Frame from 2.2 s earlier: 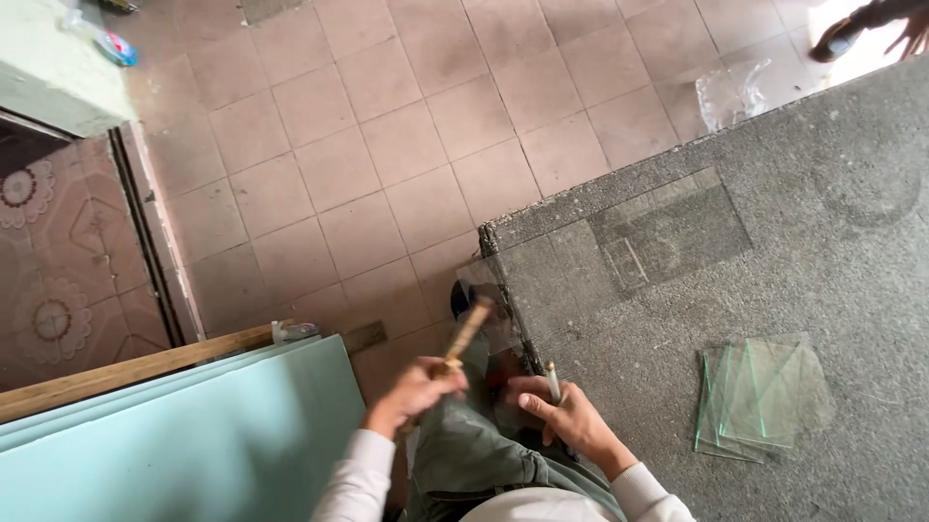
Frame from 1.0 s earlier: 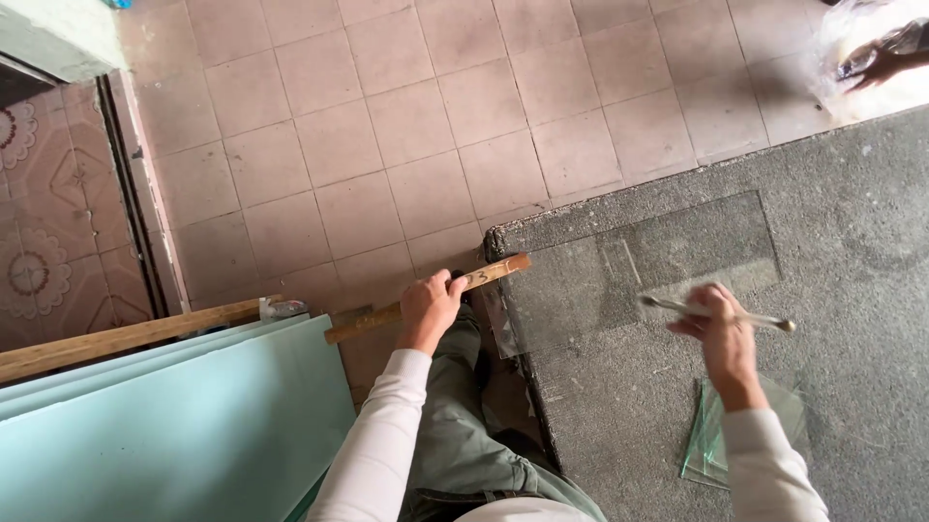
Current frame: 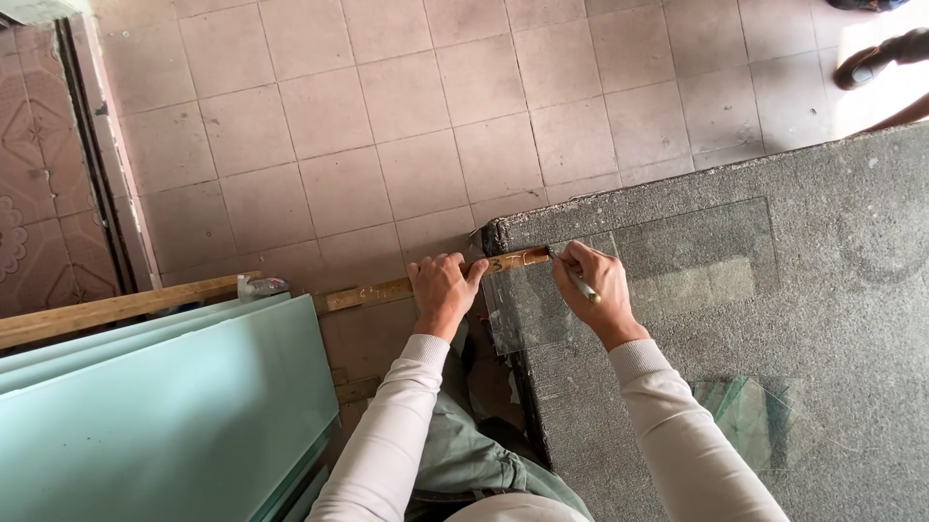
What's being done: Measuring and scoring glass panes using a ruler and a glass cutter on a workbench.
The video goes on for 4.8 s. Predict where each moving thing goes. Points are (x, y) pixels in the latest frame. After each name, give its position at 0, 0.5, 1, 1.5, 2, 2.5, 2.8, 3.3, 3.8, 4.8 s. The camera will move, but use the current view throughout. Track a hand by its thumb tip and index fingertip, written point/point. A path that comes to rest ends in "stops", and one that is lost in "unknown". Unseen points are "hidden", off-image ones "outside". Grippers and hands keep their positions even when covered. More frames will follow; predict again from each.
wooden ruler: (437, 278) (462, 359) (477, 319) (407, 330) (467, 343) (441, 289) (441, 287) (443, 282) (448, 294) (471, 295)
pen-shaped glass cutter: (576, 278) (601, 379) (651, 436) (619, 439) (704, 447) (825, 431) (667, 304) (586, 274) (584, 297) (666, 441)
clear glass strip: (629, 277) (629, 277) (648, 299) (607, 297) (612, 304) (608, 290) (604, 285) stops
small clear glass pane: hidden hidden hidden hidden (644, 441) (770, 446) hidden hidden hidden hidden
left hand: (486, 263)/(462, 272) (509, 345)/(483, 354) (499, 333)/(483, 328) (432, 327)/(434, 336) (477, 343)/(466, 356) (483, 270)/(466, 273) (489, 270)/(468, 279) (488, 265)/(468, 274) (495, 280)/(470, 290) (485, 308)/(484, 307)
right hand: (560, 266)/(564, 269) (583, 359)/(584, 365) (639, 422)/(623, 422) (599, 429)/(576, 422) (675, 443)/(660, 434) (796, 409)/(769, 404) (656, 282)/(633, 285) (565, 266)/(569, 265) (571, 282)/(571, 290) (654, 434)/(633, 417)

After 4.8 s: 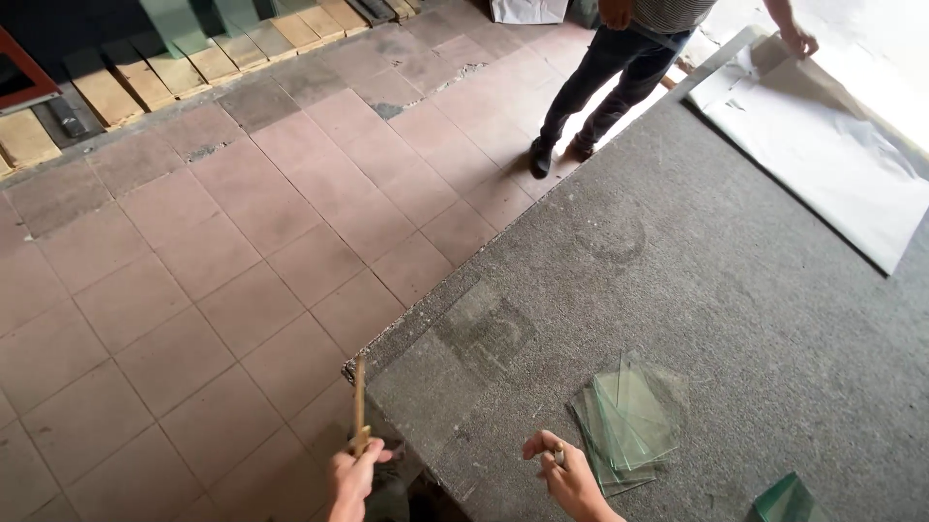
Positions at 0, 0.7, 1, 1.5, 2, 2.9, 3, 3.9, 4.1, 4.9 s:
wooden ruler: (359, 442) (389, 507) (311, 471) (336, 445) (342, 406) (304, 495) (314, 482) (329, 457) (329, 457) outside
pen-shaped glass cutter: (559, 458) (542, 455) (698, 432) (562, 360) (421, 353) (516, 347) (513, 344) (435, 379) (432, 382) (492, 449)
clear glass strip: (450, 365) (420, 395) (421, 398) (426, 390) (405, 411) (440, 398) (433, 399) stops
small clear glass pane: hidden (497, 511) (645, 398) (635, 393) hidden hidden hidden hidden hidden hidden
left hand: (377, 445)/(377, 445) (412, 517)/(401, 513) (333, 439)/(326, 463) (369, 426)/(347, 435) (360, 398)/(352, 391) (329, 455)/(326, 473) (344, 444)/(339, 459) (361, 422)/(350, 440) (361, 422)/(351, 441) (417, 477)/(404, 502)
right hand: (548, 459)/(526, 456) (529, 477)/(515, 478) (664, 421)/(656, 422) (545, 366)/(548, 364) (427, 362)/(434, 354) (502, 360)/(520, 365) (501, 341)/(504, 356) (418, 381)/(420, 381) (414, 384)/(418, 381) (472, 438)/(479, 448)

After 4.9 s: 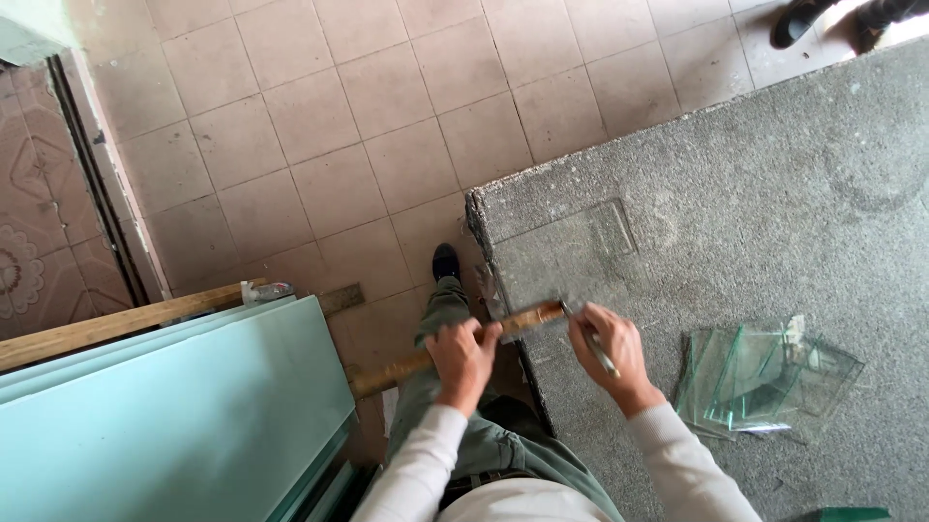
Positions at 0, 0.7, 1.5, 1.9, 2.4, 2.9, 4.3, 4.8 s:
wooden ruler: (459, 348) (471, 295) (415, 290) (402, 315) (478, 329) (412, 299) (428, 263) (429, 264)
pen-shaped glass cutter: (592, 344) (595, 300) (557, 323) (554, 320) (680, 388) (872, 424) (612, 246) (565, 245)
clear glass strip: (557, 261) (559, 274) (519, 282) (532, 275) stops
small clear glass pane: hidden hidden hidden (443, 304) (611, 379) (797, 395) hidden hidden
left hand: (502, 327)/(481, 339) (488, 297)/(481, 300) (434, 294)/(438, 296) (422, 305)/(425, 312) (502, 339)/(491, 334) (428, 277)/(422, 296) (467, 245)/(452, 256) (469, 246)/(452, 258)
right hand: (575, 323)/(578, 335) (612, 318)/(590, 284) (570, 330)/(549, 309) (569, 330)/(552, 300) (653, 388)/(637, 386) (823, 405)/(830, 408) (599, 226)/(587, 229) (541, 238)/(545, 237)

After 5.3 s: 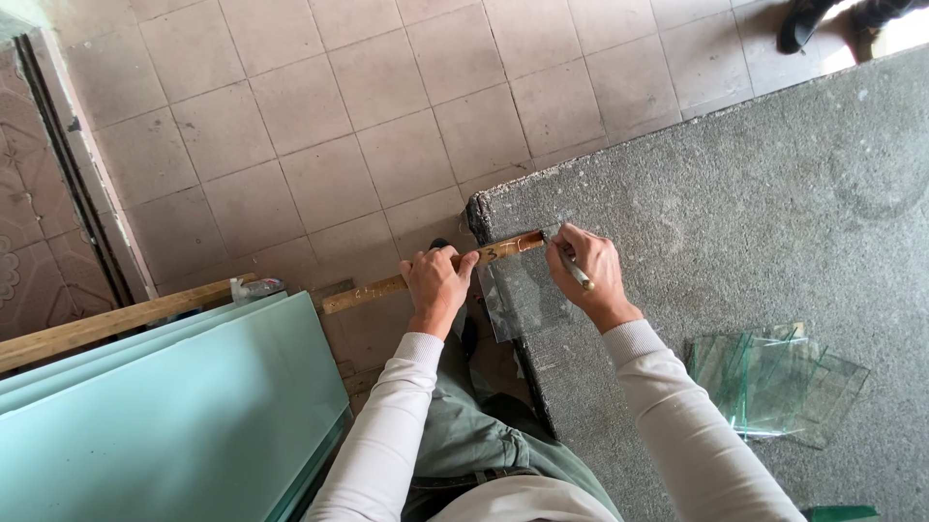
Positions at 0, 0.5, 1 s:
wooden ruler: (434, 271) (469, 373) (485, 302)
pen-shaped glass cutter: (570, 265) (616, 378) (604, 326)
left hand: (475, 255)/(457, 266) (516, 351)/(495, 362) (505, 310)/(500, 313)
right hand: (552, 249)/(558, 253) (594, 355)/(599, 362) (596, 338)/(593, 306)

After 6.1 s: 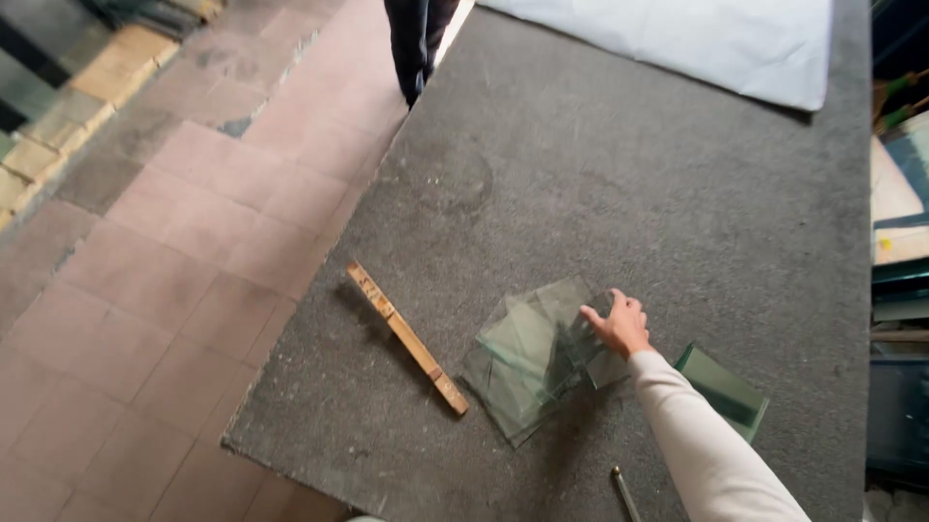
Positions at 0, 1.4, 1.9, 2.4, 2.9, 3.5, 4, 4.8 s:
pile of small cut glass panes: (540, 358) (518, 361) (514, 361) (514, 363) (503, 388) (503, 381) (507, 398) (515, 393)
right hand: (583, 308)/(613, 292) (526, 359)/(557, 312) (522, 359)/(556, 313) (521, 367)/(551, 313) (502, 378)/(533, 334) (501, 380)/(530, 350) (521, 385)/(533, 371) (526, 398)/(531, 373)

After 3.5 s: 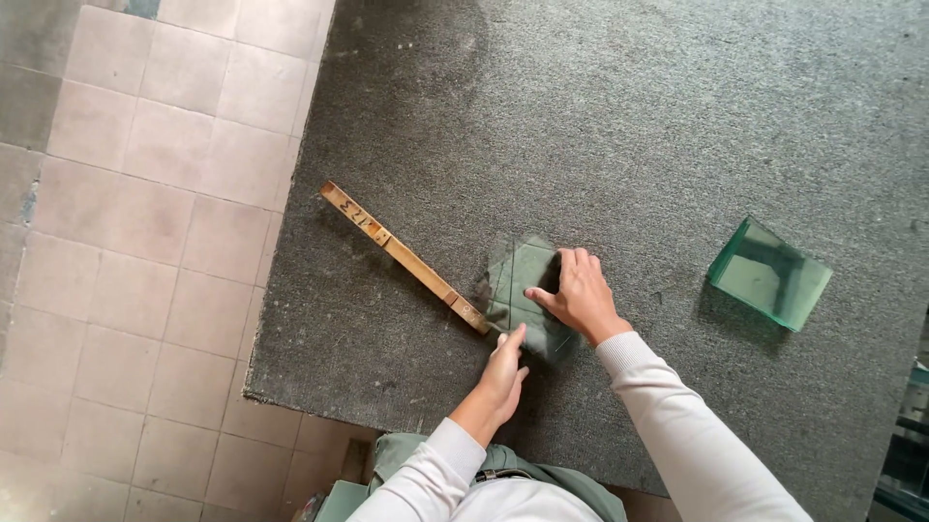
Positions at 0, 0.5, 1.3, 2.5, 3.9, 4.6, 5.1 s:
pile of small cut glass panes: (531, 297) (537, 313) (548, 314) (564, 300) (553, 289) (554, 294) (548, 289)
left hand: (523, 313)/(503, 330) (513, 327)/(512, 325) (543, 322)/(548, 312) (539, 306)/(529, 269) (446, 248)/(455, 248) (514, 298)/(502, 251) (500, 280)/(502, 252)
right hand: (528, 294)/(558, 254) (552, 298)/(563, 279) (562, 322)/(565, 292) (607, 352)/(650, 289) (556, 329)/(599, 285) (556, 332)/(606, 290) (589, 316)/(597, 298)

